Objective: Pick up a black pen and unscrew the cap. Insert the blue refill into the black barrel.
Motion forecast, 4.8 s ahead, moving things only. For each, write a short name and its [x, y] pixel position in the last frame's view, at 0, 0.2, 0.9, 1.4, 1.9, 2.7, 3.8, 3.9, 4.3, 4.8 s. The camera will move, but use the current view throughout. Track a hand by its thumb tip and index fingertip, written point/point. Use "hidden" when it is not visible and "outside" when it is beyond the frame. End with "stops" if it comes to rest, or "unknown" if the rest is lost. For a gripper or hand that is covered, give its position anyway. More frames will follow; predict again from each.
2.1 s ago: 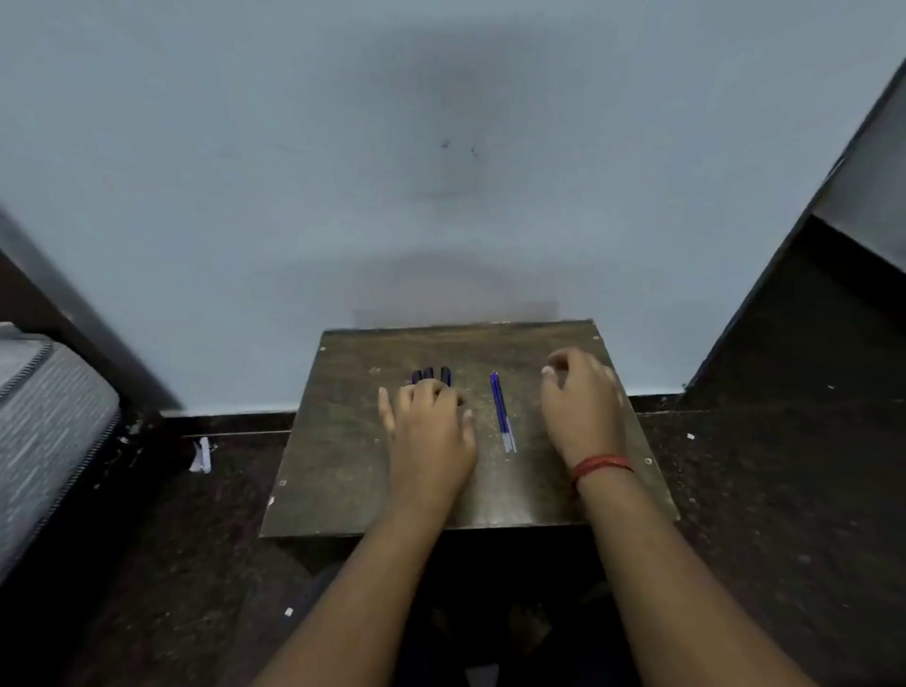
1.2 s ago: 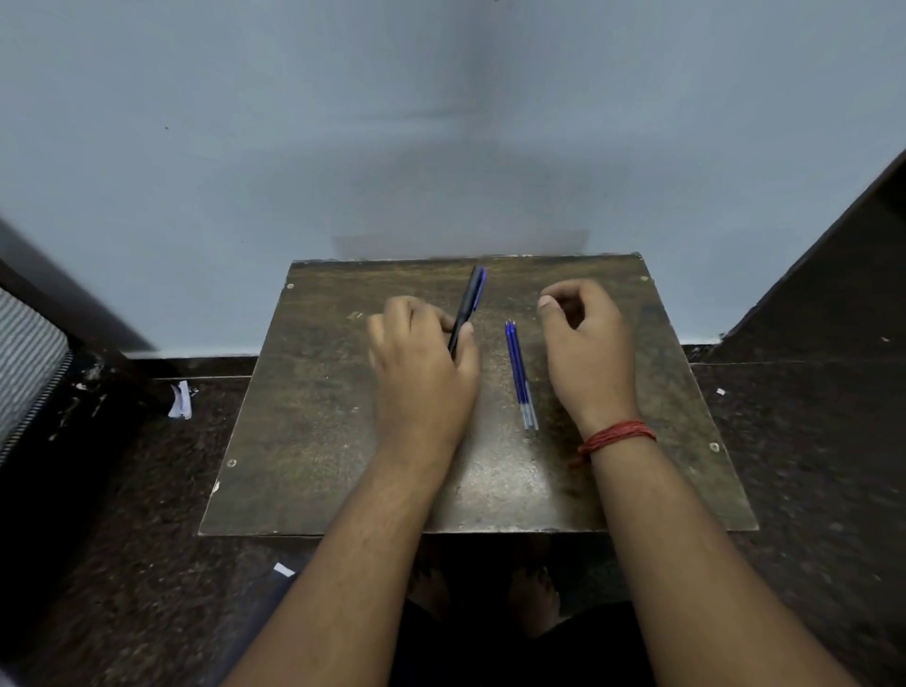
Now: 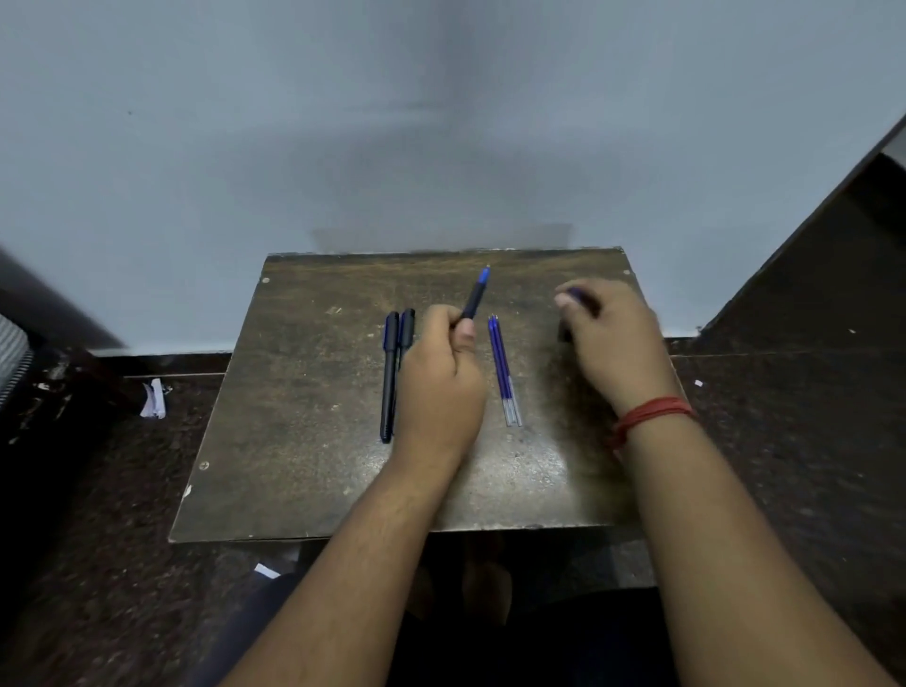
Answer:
black pen barrel: [467, 312] [450, 311] [498, 336] [504, 335] [491, 325] stops
black pen cap: [582, 297] [545, 329] [561, 360] stops
black and blue pen tip section: [478, 286] [461, 286] [522, 317] [527, 316] [517, 300] [516, 299] [524, 298] stops
left hand: [465, 319]/[475, 336] [446, 319]/[455, 326] [501, 335]/[503, 332] [497, 335]/[499, 357] [488, 327]/[489, 349] stops
right hand: [563, 295]/[554, 295] [529, 325]/[538, 325] [524, 281]/[531, 302] [529, 289]/[535, 299] [507, 299]/[512, 290] [509, 293]/[512, 282] [522, 288]/[522, 276] [516, 287]/[522, 288] stops

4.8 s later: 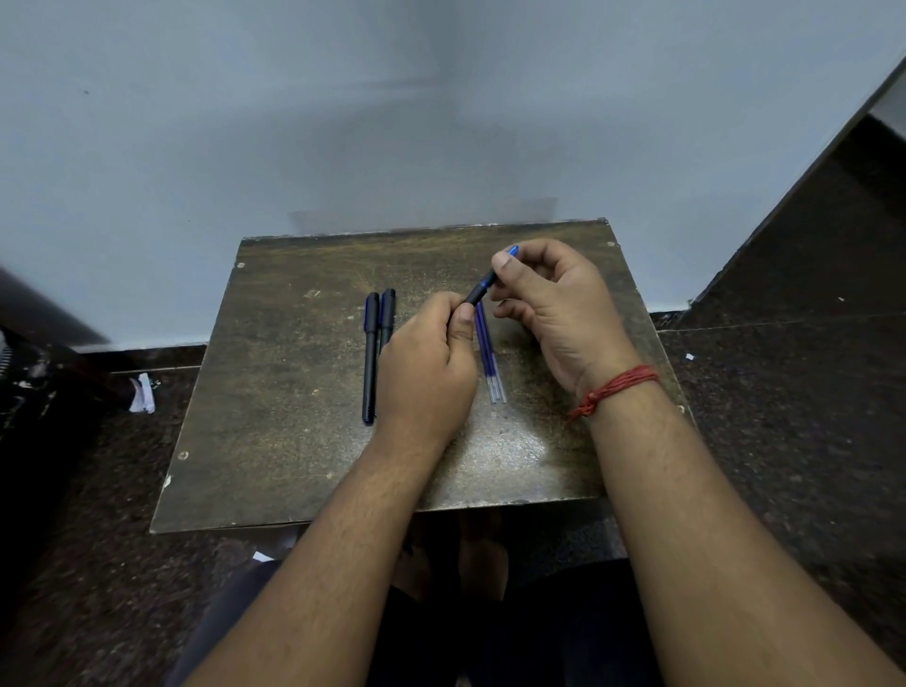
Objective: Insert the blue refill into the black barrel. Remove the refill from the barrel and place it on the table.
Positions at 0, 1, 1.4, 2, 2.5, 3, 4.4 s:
black pen barrel: [473, 297] [480, 301] [469, 294] [456, 290] [468, 293] [472, 299] [464, 295]
black and blue pen tip section: [498, 268] [581, 228] [564, 285] [557, 316] stops
blue refill: hidden [508, 272] [491, 269] [476, 261] [494, 258] [579, 262] hidden
left hand: [462, 306]/[470, 319] [469, 308]/[474, 320] [456, 302]/[469, 318] [444, 298]/[456, 314] [457, 304]/[465, 316] [463, 307]/[472, 321] [454, 303]/[466, 320]
right hand: [495, 260]/[499, 260] [586, 225]/[584, 215] [566, 286]/[557, 281] [563, 264]/[560, 272] [481, 265]/[477, 287] [602, 231]/[586, 242] [540, 271]/[548, 281]

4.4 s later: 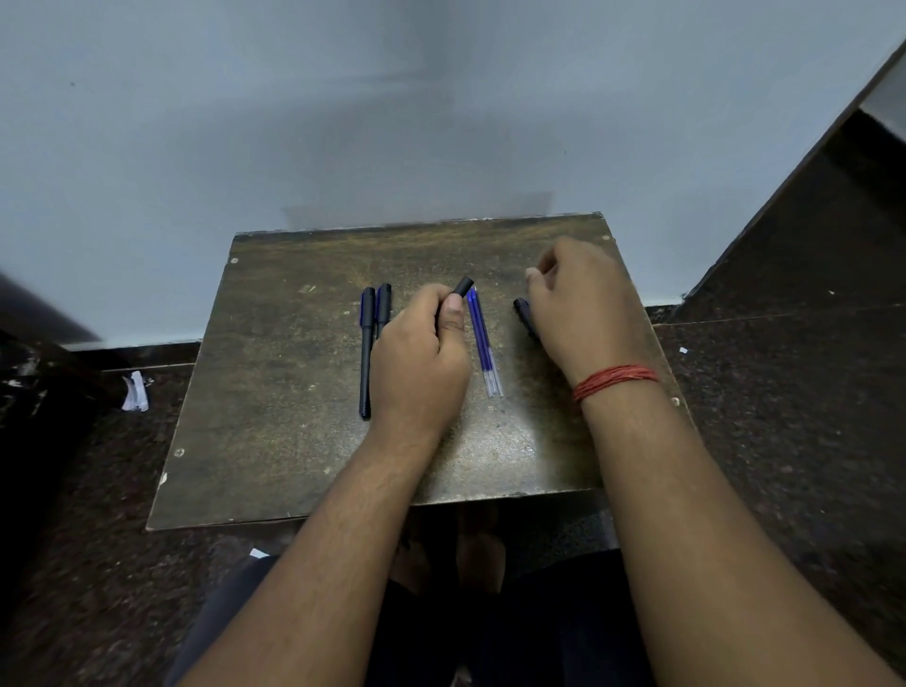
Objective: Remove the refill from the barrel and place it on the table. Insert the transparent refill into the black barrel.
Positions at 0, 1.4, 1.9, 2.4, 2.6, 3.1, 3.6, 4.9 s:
transparent refill with dark ink: hidden [475, 318] [474, 319] [491, 316] [486, 311] [461, 286] [533, 246] [485, 264]
left hand: [450, 297]/[463, 314] [434, 292]/[448, 311] [433, 292]/[447, 312] [442, 290]/[464, 305] [448, 286]/[471, 304] [443, 285]/[462, 288] stops
right hand: [536, 265]/[544, 275] [477, 324]/[497, 330] [478, 325]/[496, 328] [486, 296]/[503, 320] [481, 287]/[495, 310] [464, 278]/[459, 294] [543, 233]/[536, 247] [490, 238]/[482, 263]

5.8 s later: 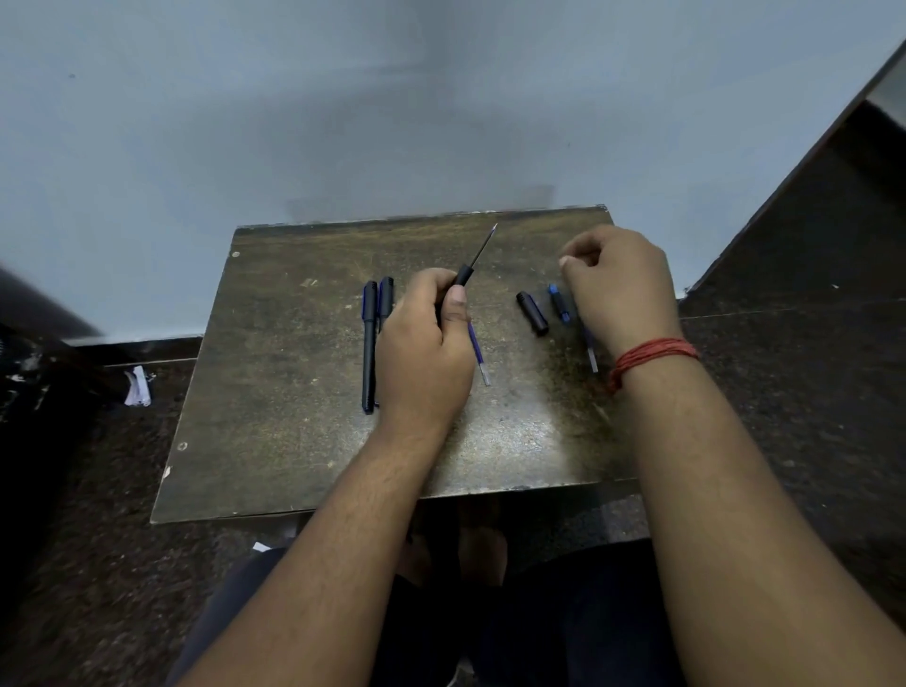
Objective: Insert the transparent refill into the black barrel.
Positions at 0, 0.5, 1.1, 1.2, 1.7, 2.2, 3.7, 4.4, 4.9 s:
black pen barrel: [462, 278] [460, 277] [471, 285] [473, 285] [468, 284] [463, 285] [470, 285] stops
black and blue pen tip section: [559, 302] [548, 286] [538, 222] [539, 221] [494, 249] [486, 252] [492, 257] [498, 264] [490, 264]
transparent refill with dark ink: [480, 249] [479, 249] [493, 260] [496, 261] hidden hidden hidden hidden hidden
left hand: [452, 286]/[463, 285] [451, 287]/[462, 286] [462, 292]/[470, 292] [464, 294]/[471, 295] [461, 292]/[469, 293] [458, 292]/[467, 293] [466, 292]/[471, 292] stops
right hand: [567, 255]/[557, 260] [554, 281]/[556, 276] [543, 222]/[541, 215] [542, 221]/[540, 215] [503, 248]/[494, 237] [491, 253]/[483, 243] [498, 228]/[497, 235] [490, 234]/[506, 253] [494, 237]/[502, 249]

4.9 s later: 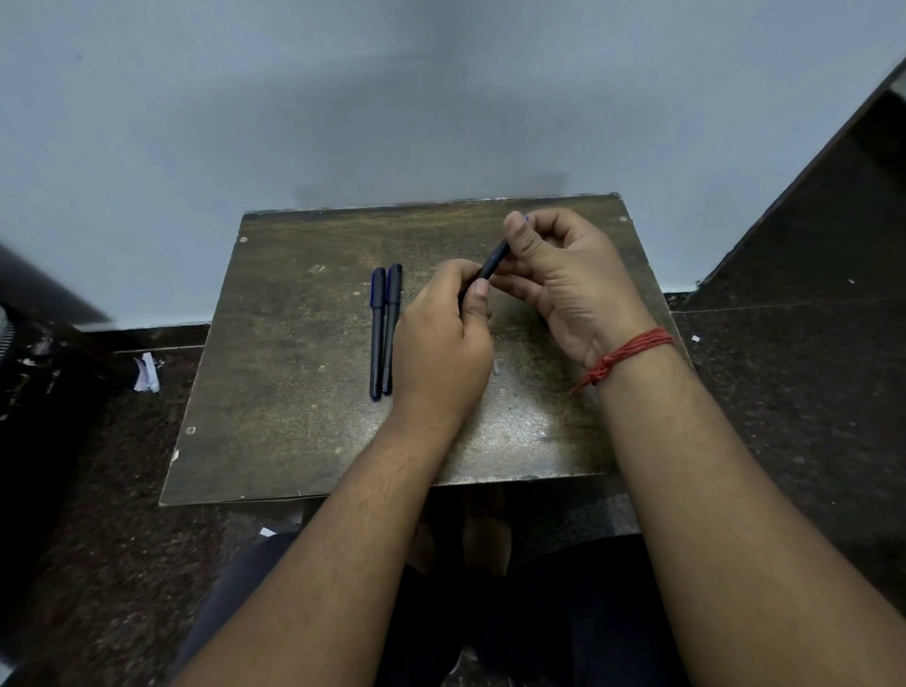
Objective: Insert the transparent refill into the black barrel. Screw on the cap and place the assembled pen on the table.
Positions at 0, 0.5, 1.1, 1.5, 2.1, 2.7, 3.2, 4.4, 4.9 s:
black pen barrel: [481, 275] [486, 272] [488, 272] [493, 273] [472, 264] [488, 269] [507, 269] [553, 274] [542, 301]
black pen cap: hidden hidden hidden hidden hidden [553, 215] [533, 224] [545, 258] [537, 269]
black and blue pen tip section: [503, 249] [504, 246] [502, 245] [499, 250] [485, 234] [496, 238] hidden hidden hidden
left hand: [478, 280]/[486, 281] [479, 280]/[484, 281] [475, 280]/[483, 280] [475, 285]/[482, 284] [460, 278]/[464, 279] [467, 281]/[471, 281] [480, 285]/[484, 282] [437, 264]/[445, 271] [369, 265]/[372, 270]
right hand: [506, 223]/[514, 235] [512, 221]/[507, 223] [509, 233]/[498, 228] [507, 234]/[504, 234] [532, 276]/[542, 274] [565, 215]/[567, 203] [543, 221]/[542, 210] [544, 265]/[555, 244] [537, 270]/[555, 262]

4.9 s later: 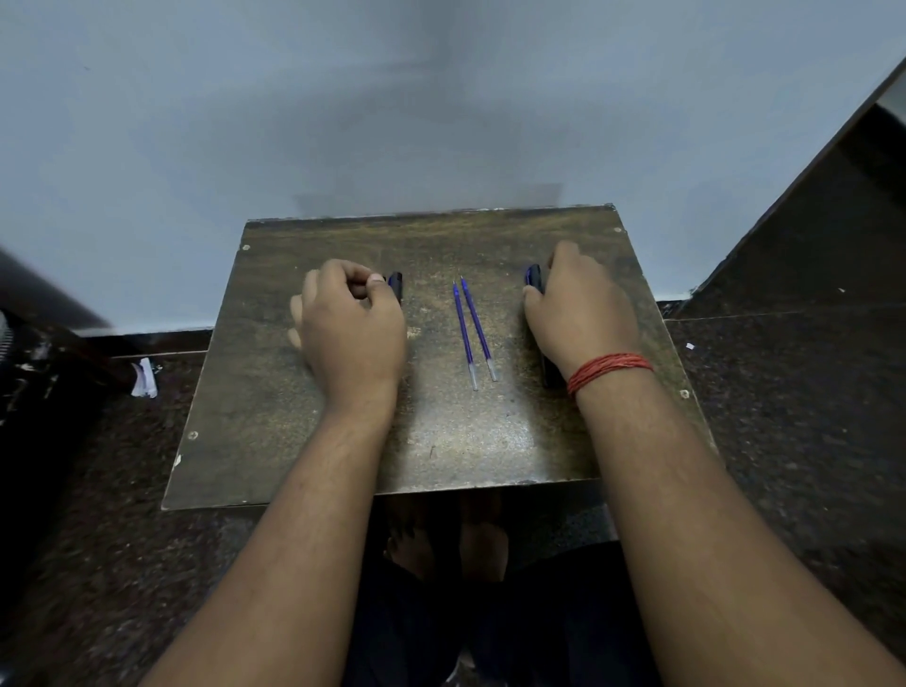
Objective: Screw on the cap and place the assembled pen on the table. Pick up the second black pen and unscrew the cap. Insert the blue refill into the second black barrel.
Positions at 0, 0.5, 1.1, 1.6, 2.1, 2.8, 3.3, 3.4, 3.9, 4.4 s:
black pen barrel: [539, 312] [551, 337] stops
black pen barrel: [396, 293] [391, 301] [426, 283] [475, 276] [467, 295] [449, 269] [448, 269] [449, 269] [487, 278] [494, 276]
black pen cap: [396, 286] [389, 287] [430, 248] [492, 248] [498, 248] [563, 270] hidden hidden hidden hidden
left hand: [370, 274]/[373, 279] [405, 313]/[383, 304] [430, 281]/[413, 291] [470, 276]/[473, 297] [483, 268]/[488, 300] [442, 272]/[453, 291] [441, 275]/[454, 290] [444, 277]/[460, 290] [479, 286]/[488, 303] [473, 280]/[495, 315]
right hand: [534, 279]/[552, 272] [528, 257]/[541, 249] [512, 247]/[520, 245] [474, 251]/[478, 261] [484, 251]/[482, 258] [555, 262]/[562, 267] [547, 273]/[555, 280] [555, 251]/[558, 260] [488, 245]/[490, 260] [495, 245]/[498, 254]

